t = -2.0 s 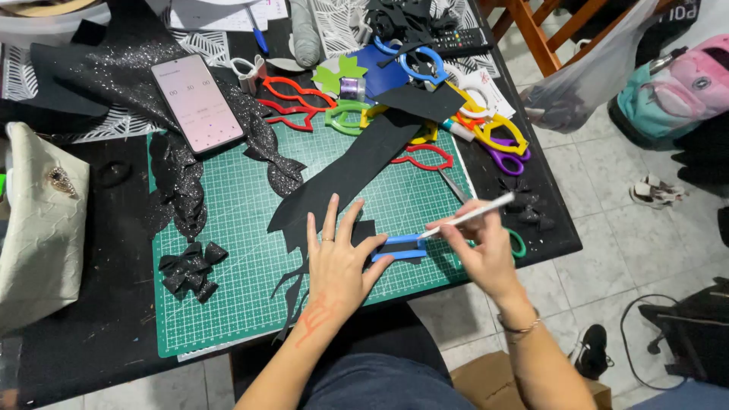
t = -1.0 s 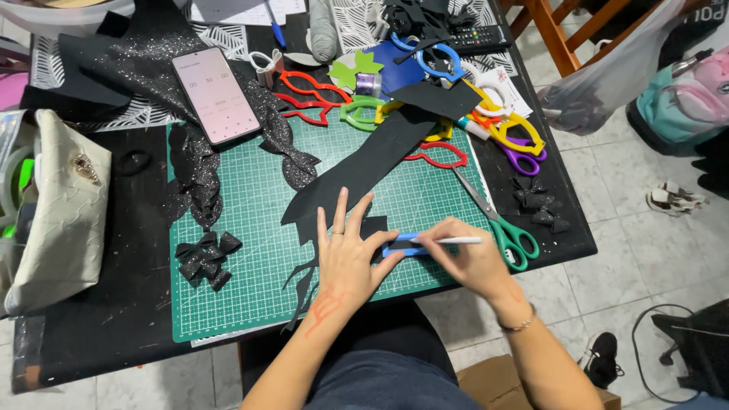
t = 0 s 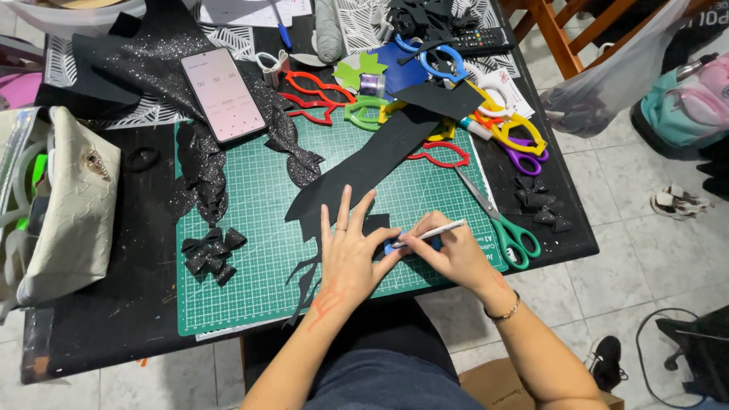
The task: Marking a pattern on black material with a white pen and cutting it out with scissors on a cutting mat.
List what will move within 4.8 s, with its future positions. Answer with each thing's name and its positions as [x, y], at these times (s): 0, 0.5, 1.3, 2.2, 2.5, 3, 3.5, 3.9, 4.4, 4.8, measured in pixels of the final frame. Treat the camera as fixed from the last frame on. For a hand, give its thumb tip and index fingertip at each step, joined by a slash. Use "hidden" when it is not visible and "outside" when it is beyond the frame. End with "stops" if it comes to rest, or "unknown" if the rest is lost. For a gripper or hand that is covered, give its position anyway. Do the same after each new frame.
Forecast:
white pen: [433, 232] [461, 224] [463, 237] [456, 246] [457, 247] [457, 247] [462, 242] [481, 238] [460, 252] [465, 252]
left hand: [405, 249]/[397, 234] [406, 252]/[397, 233] [406, 249]/[397, 232] [396, 263]/[391, 235] [394, 262]/[390, 241] [394, 262]/[390, 242] [404, 262]/[401, 242] stops
right hand: [407, 238]/[418, 239] [434, 231]/[444, 232] [436, 241]/[432, 226] [427, 259]/[431, 239] [429, 258]/[431, 240] [429, 258]/[430, 240] [430, 254]/[432, 237] [460, 239]/[480, 235] [435, 249]/[452, 248] [444, 249]/[457, 249]

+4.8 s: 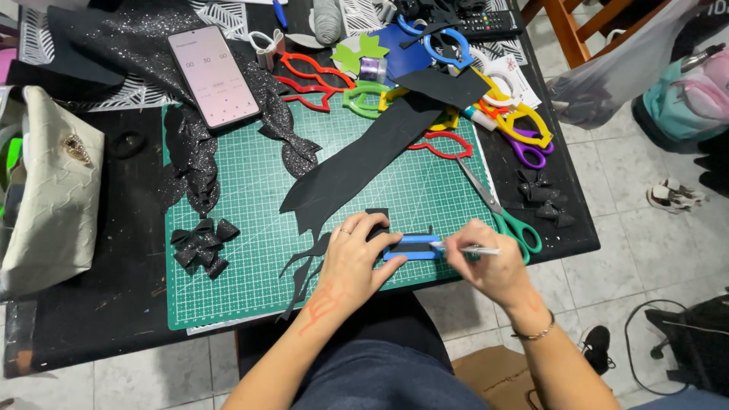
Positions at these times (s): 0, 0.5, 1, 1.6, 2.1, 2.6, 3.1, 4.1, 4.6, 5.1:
white pen: [467, 248] [467, 236] [471, 233] [462, 236] [464, 233] [519, 229] [539, 249] [513, 249] [462, 244] [450, 239]
blue rectangular template: [412, 247] [412, 246] [412, 247] [412, 247] [412, 248] [462, 218] [486, 224] [457, 229] [403, 238] [396, 240]
small black material piece: [379, 228] [378, 228] [378, 228] [379, 228] [379, 229] [382, 239] [381, 240] [382, 240] [405, 252] [402, 237]
left hand: [401, 259]/[399, 238] [401, 259]/[399, 239] [401, 259]/[399, 238] [401, 259]/[399, 239] [401, 260]/[399, 238] [356, 250]/[360, 222] [351, 260]/[355, 245] [389, 292]/[384, 262] [384, 271]/[376, 258] [385, 254]/[388, 218]
right hand: [445, 244]/[459, 245] [439, 232]/[454, 235] [448, 229]/[464, 234] [439, 238]/[452, 238] [439, 241]/[430, 219] [472, 237]/[483, 213] [494, 246]/[510, 227] [466, 251]/[480, 230] [419, 255]/[426, 231] [409, 256]/[412, 229]

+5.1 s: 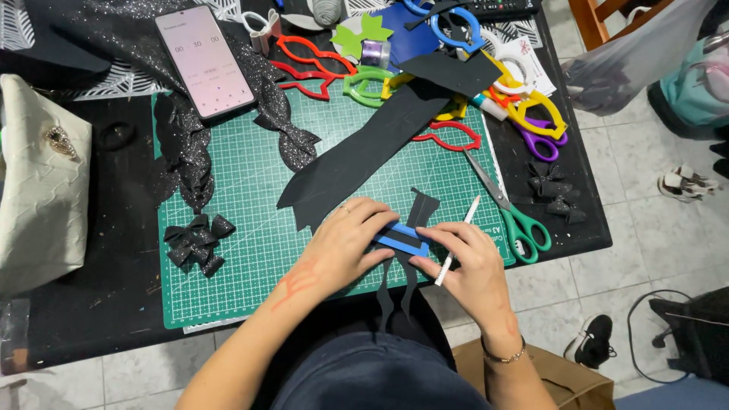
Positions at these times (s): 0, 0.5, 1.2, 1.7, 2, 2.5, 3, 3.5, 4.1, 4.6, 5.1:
white pen: [458, 240] [459, 239] [483, 259] [444, 249] [448, 253] [437, 241] [469, 242] [459, 245] [467, 235] [467, 230] [464, 251]
left hand: [389, 255]/[393, 217] [390, 250]/[395, 224] [390, 250]/[388, 227] [390, 251]/[387, 229] [390, 251]/[385, 229] [390, 251]/[386, 230] [390, 249]/[386, 228] [389, 251]/[385, 230] [390, 250]/[387, 228] [391, 262]/[400, 213] [378, 267]/[379, 211]
right hand: [415, 257]/[418, 230] [416, 256]/[420, 232] [461, 251]/[483, 257] [422, 242]/[436, 246] [425, 246]/[437, 249] [417, 234]/[429, 238] [445, 235]/[462, 241] [436, 242]/[453, 246] [432, 247]/[431, 228] [421, 249]/[431, 226] [416, 269]/[427, 247]

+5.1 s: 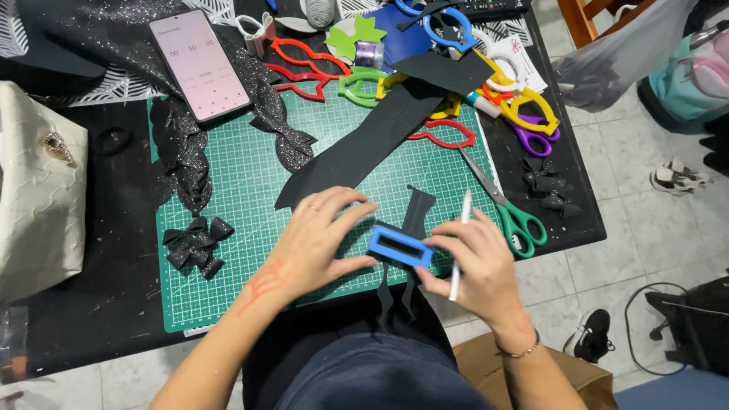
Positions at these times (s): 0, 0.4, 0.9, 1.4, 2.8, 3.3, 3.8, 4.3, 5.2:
white pen: [460, 245] [448, 241] [448, 244] [449, 244] [422, 258] [429, 263] [462, 247] [417, 231] [447, 240]
blue rectangular template: [400, 247] [393, 245] [394, 246] [394, 246] [386, 245] [387, 245] [393, 246] [384, 246] [394, 246]
small black material piece: [410, 228] [406, 233] [406, 233] [406, 233] [406, 230] [406, 231] [403, 235] [397, 236] [404, 239]
left hand: [376, 263]/[375, 208] [386, 260]/[387, 227] [384, 256]/[386, 231] [383, 258]/[385, 231] [384, 255]/[376, 235] stops
right hand: [413, 264]/[423, 242] [407, 261]/[417, 240] [413, 260]/[417, 241] [411, 260]/[416, 241] [394, 248]/[405, 252] [404, 252]/[415, 260] [427, 246]/[445, 247] [384, 235]/[399, 235] [423, 240]/[410, 226]

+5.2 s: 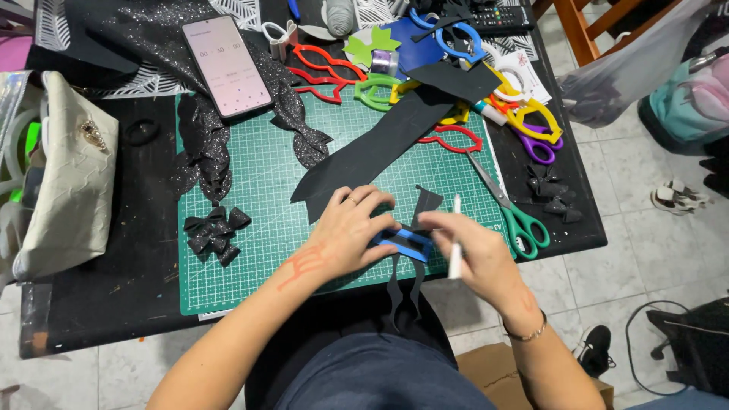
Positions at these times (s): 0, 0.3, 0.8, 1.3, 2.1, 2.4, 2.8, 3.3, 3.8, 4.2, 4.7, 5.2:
white pen: [456, 237] [463, 236] [475, 169] [462, 128] stops
blue rectangular template: [404, 243] [417, 236] [467, 178] stops
small black material piece: [413, 236] [413, 240] [412, 237] [411, 231] [409, 190] [405, 195] [387, 175] [397, 179] [396, 182] [397, 187] [399, 191] [400, 196]
green-handled scissors: [507, 205] [507, 205] [507, 205] [514, 209] [541, 240] [509, 211] [470, 270] [433, 252] [433, 257] [436, 263] stops
left hand: [396, 249]/[389, 230] [399, 259]/[396, 215] [391, 240]/[388, 211] [401, 256]/[395, 212] [417, 204]/[409, 197] [429, 217]/[420, 202] [410, 202]/[405, 186] [418, 209]/[403, 196] [419, 215]/[409, 206] [422, 219]/[408, 206] [426, 220]/[419, 220] [429, 219]/[417, 227]
right hand: [434, 234]/[422, 221] [429, 251]/[431, 224] [494, 183]/[486, 168] [530, 245]/[530, 220] [482, 251]/[499, 250] [444, 221]/[471, 229] [466, 322]/[437, 298] [424, 301]/[415, 288] [424, 304]/[419, 289] [426, 305]/[423, 294] [427, 309]/[428, 301] [425, 309]/[423, 295]

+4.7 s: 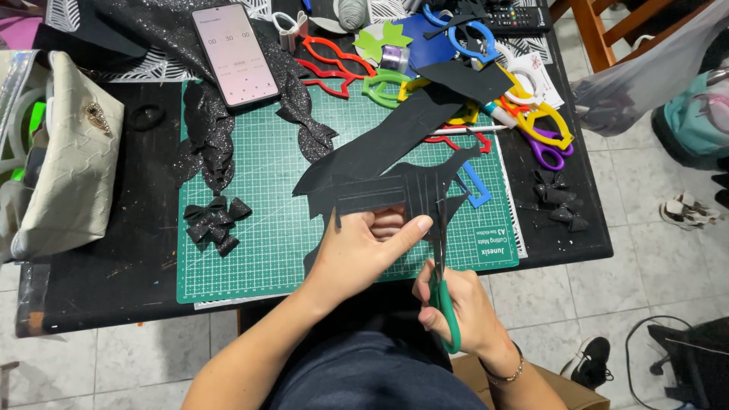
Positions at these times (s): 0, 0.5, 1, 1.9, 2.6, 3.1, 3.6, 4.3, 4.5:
small black material piece: [401, 191] [401, 197] [402, 199] [404, 208] [408, 213] [406, 213] [406, 215] [381, 220] [368, 231]
green-handled scissors: [440, 271] [439, 267] [440, 264] [442, 256] [443, 251] [443, 251] [445, 240] [435, 254] [472, 266]
left hand: [427, 223]/[419, 222] [430, 221]/[417, 229] [432, 223]/[419, 230] [434, 215]/[427, 233] [437, 217]/[424, 236] [438, 216]/[416, 242] [440, 217]/[430, 228] [409, 213]/[403, 208] [404, 225]/[402, 220]
right hand: [423, 313]/[425, 304] [420, 313]/[420, 298] [420, 310]/[425, 300] [417, 305]/[426, 292] [418, 304]/[419, 289] [415, 300]/[426, 291] [409, 292]/[428, 279] [422, 288]/[430, 301] [443, 303]/[462, 300]

